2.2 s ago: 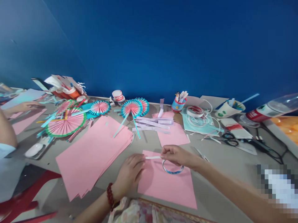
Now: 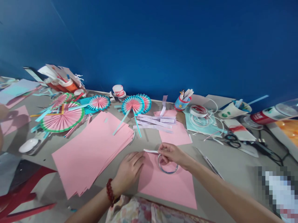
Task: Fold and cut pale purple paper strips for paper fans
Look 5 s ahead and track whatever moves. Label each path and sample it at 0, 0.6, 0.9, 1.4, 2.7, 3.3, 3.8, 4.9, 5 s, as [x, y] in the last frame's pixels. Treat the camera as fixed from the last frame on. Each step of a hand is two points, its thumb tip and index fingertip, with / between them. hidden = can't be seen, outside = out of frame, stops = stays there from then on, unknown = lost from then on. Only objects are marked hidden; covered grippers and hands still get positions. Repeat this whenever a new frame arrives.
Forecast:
thin roll of double-sided tape: [168, 163] [170, 165] [173, 169] [190, 170] [211, 165] stops
white tape backing strip: [151, 151] [153, 151] [155, 151] [167, 153] [171, 151] [171, 152] [170, 152] [172, 157] [172, 157]
left hand: [142, 164]/[146, 159] [139, 165]/[147, 158] [141, 163]/[147, 159] [141, 163]/[146, 158] [141, 163]/[144, 159] [140, 164]/[144, 159] [141, 164]/[144, 160] [187, 172]/[190, 169] [187, 171]/[190, 168]
right hand: [157, 150]/[161, 153] [159, 150]/[163, 155] [164, 153]/[161, 155] [183, 158]/[184, 162] [195, 163]/[195, 166] [195, 162]/[194, 165] stops

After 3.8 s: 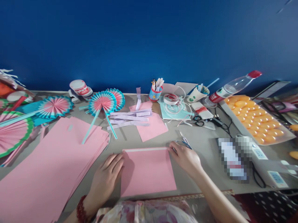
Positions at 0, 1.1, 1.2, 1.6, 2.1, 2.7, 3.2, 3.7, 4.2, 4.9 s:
thin roll of double-sided tape: [183, 147] [185, 146] [185, 146] [184, 146] [191, 154] [180, 163] [167, 173] [180, 179] [183, 180] [181, 176]
white tape backing strip: hidden hidden hidden hidden hidden hidden hidden [153, 183] [148, 189] [145, 190]
left hand: [121, 166]/[125, 160] [165, 160]/[168, 156] [166, 159]/[168, 155] [164, 160]/[168, 155] [164, 164]/[169, 156] [169, 166]/[168, 164] [156, 171]/[158, 176] [127, 178]/[126, 183] [121, 187]/[121, 190] [120, 191]/[120, 195]
right hand: [171, 148]/[171, 150] [171, 147]/[171, 149] [171, 147]/[171, 149] [172, 147]/[171, 149] [177, 154]/[177, 155] [175, 169]/[166, 164] [168, 176]/[160, 165] [185, 187]/[178, 183] [177, 189]/[171, 187] [170, 186]/[167, 187]

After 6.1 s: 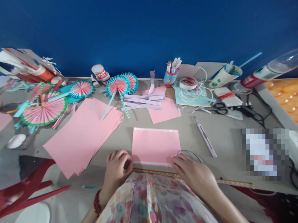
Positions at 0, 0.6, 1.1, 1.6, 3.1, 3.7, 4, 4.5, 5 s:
thin roll of double-sided tape: [189, 158] [189, 158] [189, 158] [189, 156] [191, 156] [195, 161] stops
white tape backing strip: [152, 164] [152, 163] [153, 163] [152, 163] [170, 165] stops
left hand: [129, 161]/[130, 163] [129, 161]/[130, 162] [129, 161]/[130, 162] [129, 161]/[130, 162] [157, 184]/[166, 165] [157, 183]/[166, 165] [157, 184]/[166, 165] [156, 185]/[166, 165] [158, 182]/[165, 165]
right hand: [175, 163]/[174, 166] [175, 163]/[176, 167] [175, 163]/[175, 167] [176, 163]/[175, 167] [177, 163]/[179, 166] [181, 163]/[182, 164] [185, 164]/[185, 163] [185, 164]/[187, 164] [188, 165]/[187, 163]

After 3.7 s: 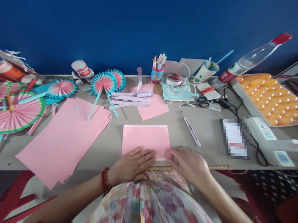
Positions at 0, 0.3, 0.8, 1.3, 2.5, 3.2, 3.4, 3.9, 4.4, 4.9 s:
thin roll of double-sided tape: [183, 152] [185, 153] [184, 153] [185, 152] [190, 156] [203, 157] [215, 137] [198, 121] [205, 123] [205, 123]
left hand: [148, 179]/[156, 159] [148, 179]/[156, 159] [148, 180]/[156, 160] [150, 177]/[156, 160] [166, 180]/[174, 162] [167, 179]/[172, 161] [166, 179]/[174, 161] [167, 169]/[173, 155] [127, 91]/[130, 92] [134, 98]/[135, 99]
right hand: [171, 156]/[172, 157] [174, 157]/[174, 155] [174, 156]/[176, 156] [176, 157]/[176, 155] [179, 161]/[178, 164] [202, 161]/[201, 157] [212, 138]/[217, 128] [190, 121]/[190, 115] [144, 94]/[141, 91] [152, 96]/[149, 97]

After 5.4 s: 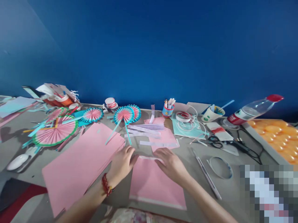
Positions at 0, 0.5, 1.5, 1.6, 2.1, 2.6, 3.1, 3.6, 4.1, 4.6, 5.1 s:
pink paper sheet: [157, 181] [162, 186] [163, 182] [163, 182] [163, 183] [163, 184] [163, 185] [156, 181] [154, 179] [154, 178] [156, 178]
white tape backing strip: [153, 159] [164, 162] [173, 162] [173, 162] [175, 162] [176, 164] [153, 156] hidden hidden hidden hidden
left hand: [137, 153]/[137, 152] [145, 156]/[143, 159] [144, 158]/[145, 161] [144, 158]/[145, 161] [144, 159]/[147, 162] [143, 160]/[146, 163] [143, 159]/[143, 163] [133, 155]/[132, 160] [134, 157]/[134, 150] [128, 173]/[130, 162] [131, 176]/[132, 172]
right hand: [158, 158]/[153, 154] [150, 158]/[147, 155] [148, 158]/[146, 159] [148, 158]/[146, 160] [147, 159]/[148, 163] [148, 159]/[148, 162] [157, 153]/[155, 156] unknown

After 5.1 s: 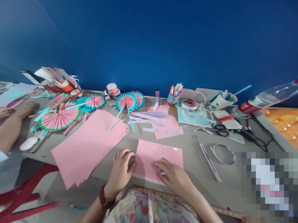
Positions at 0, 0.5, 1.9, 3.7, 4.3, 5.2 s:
pink paper sheet: [158, 162] [159, 162] [165, 164] [151, 158] stops
white tape backing strip: hidden hidden hidden [243, 193] [252, 187] hidden
white tape backing strip: [151, 180] [151, 180] [155, 182] [225, 164] [228, 162] hidden
left hand: [134, 160]/[135, 156] [133, 174]/[132, 153] [142, 180]/[146, 156] [125, 163]/[129, 155] [126, 162]/[132, 157] [127, 153]/[134, 150]
right hand: [163, 172]/[153, 166] [163, 172]/[153, 166] [153, 180]/[148, 181] [267, 164]/[268, 167] [277, 154]/[280, 165] unknown

